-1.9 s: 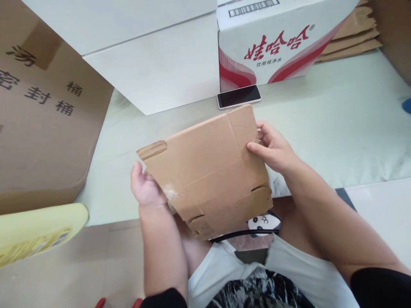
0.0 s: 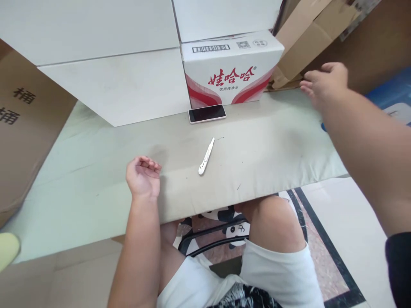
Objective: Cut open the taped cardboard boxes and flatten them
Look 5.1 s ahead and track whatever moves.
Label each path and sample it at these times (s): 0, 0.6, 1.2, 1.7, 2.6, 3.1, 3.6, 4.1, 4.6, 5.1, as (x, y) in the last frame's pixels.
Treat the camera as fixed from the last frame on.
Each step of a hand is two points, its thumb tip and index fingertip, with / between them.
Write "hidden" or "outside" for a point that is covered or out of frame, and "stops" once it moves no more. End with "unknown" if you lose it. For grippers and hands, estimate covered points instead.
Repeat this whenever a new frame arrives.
small taped brown cardboard box: hidden hidden hidden hidden (47, 103) (47, 103) (47, 103) (62, 112) (54, 111) (46, 143)
left hand: (140, 156)/(145, 162) (116, 170)/(126, 175) (129, 170)/(135, 175) (135, 166)/(141, 171) (134, 167)/(140, 172) (145, 159)/(147, 164) (90, 117)/(74, 106) (86, 123)/(72, 114) (51, 100)/(0, 91) outside
right hand: (306, 80)/(315, 66) (231, 130)/(228, 122) (210, 118)/(212, 109) (214, 123)/(207, 115) (202, 172)/(199, 162) (195, 174)/(193, 165) (196, 172)/(192, 166) (195, 171)/(192, 166) (195, 170)/(193, 164) (202, 161)/(196, 156)

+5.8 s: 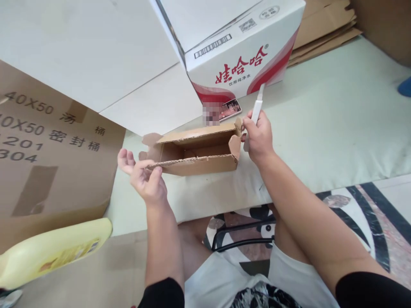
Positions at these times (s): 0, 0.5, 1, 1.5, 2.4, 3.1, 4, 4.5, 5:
white utility knife: (256, 115) (234, 122) (236, 144) (219, 168) (231, 142) (233, 156) (240, 144) (244, 138) (226, 151)
small taped brown cardboard box: (196, 151) (188, 173) (194, 188) (198, 184) (201, 172) (201, 174) (207, 178) (193, 164) (186, 154)
left hand: (160, 168)/(151, 172) (149, 203)/(146, 206) (151, 218)/(149, 218) (163, 212)/(165, 211) (175, 205)/(183, 195) (177, 205)/(178, 213) (193, 206)/(188, 179) (168, 196)/(162, 171) (185, 176)/(189, 172)
right hand: (240, 118)/(243, 119) (220, 150)/(220, 138) (229, 161)/(239, 162) (214, 168)/(223, 175) (218, 150)/(225, 158) (229, 171)/(225, 167) (222, 147)/(227, 159) (230, 139)/(235, 144) (214, 153)/(208, 150)

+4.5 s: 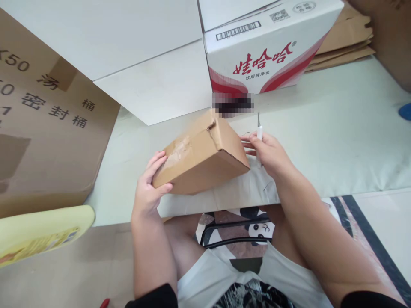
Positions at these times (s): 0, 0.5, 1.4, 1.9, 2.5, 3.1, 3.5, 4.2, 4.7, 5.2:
white utility knife: (259, 135) (248, 145) (248, 142) (234, 140) (315, 128) (276, 167) (262, 174) (266, 173) stops
small taped brown cardboard box: (200, 156) (195, 144) (215, 150) (206, 152) (220, 167) (221, 166) (216, 167) stops
left hand: (173, 186)/(166, 159) (189, 168)/(192, 164) (188, 162)/(199, 158) (195, 179)/(191, 156) (216, 201)/(214, 171) (222, 198)/(220, 173) (219, 196)/(218, 175) stops
right hand: (245, 134)/(247, 140) (236, 145)/(225, 142) (228, 145)/(237, 151) (225, 144)/(232, 148) (272, 127)/(280, 126) (233, 156)/(231, 155) (226, 161)/(223, 158) (227, 164)/(225, 164) (230, 169)/(228, 170) (232, 169)/(231, 171)

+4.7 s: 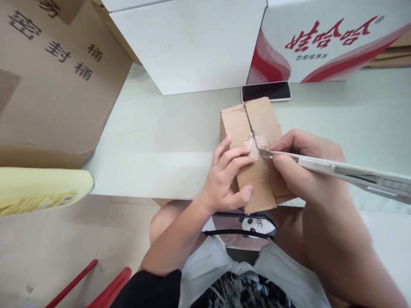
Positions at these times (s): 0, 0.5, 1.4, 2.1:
white utility knife: (337, 171) (339, 172) (346, 171) (302, 193)
small taped brown cardboard box: (256, 154) (256, 154) (256, 155) (238, 135)
left hand: (253, 189)/(256, 163) (253, 189)/(256, 163) (252, 189)/(254, 163) (231, 163)/(228, 143)
right hand: (277, 158)/(274, 159) (279, 159)/(275, 161) (288, 162)/(286, 168) (248, 184)/(259, 164)

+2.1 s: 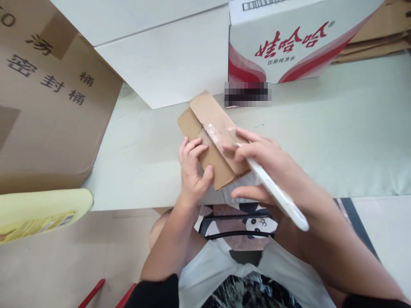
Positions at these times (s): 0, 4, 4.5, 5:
white utility knife: (273, 188) (277, 143) (294, 144) hidden
small taped brown cardboard box: (215, 141) (215, 188) (247, 183) hidden
right hand: (228, 185)/(234, 165) (253, 132)/(262, 133) (273, 125)/(282, 128) unknown

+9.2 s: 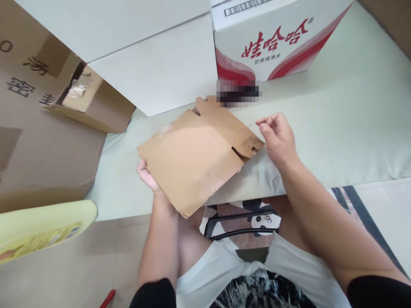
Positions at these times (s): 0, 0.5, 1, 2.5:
small taped brown cardboard box: (200, 157) (211, 160) (209, 159) (205, 160)
right hand: (258, 125)/(262, 128) (247, 134)/(251, 131) (245, 135)/(254, 132) (240, 139)/(251, 135)

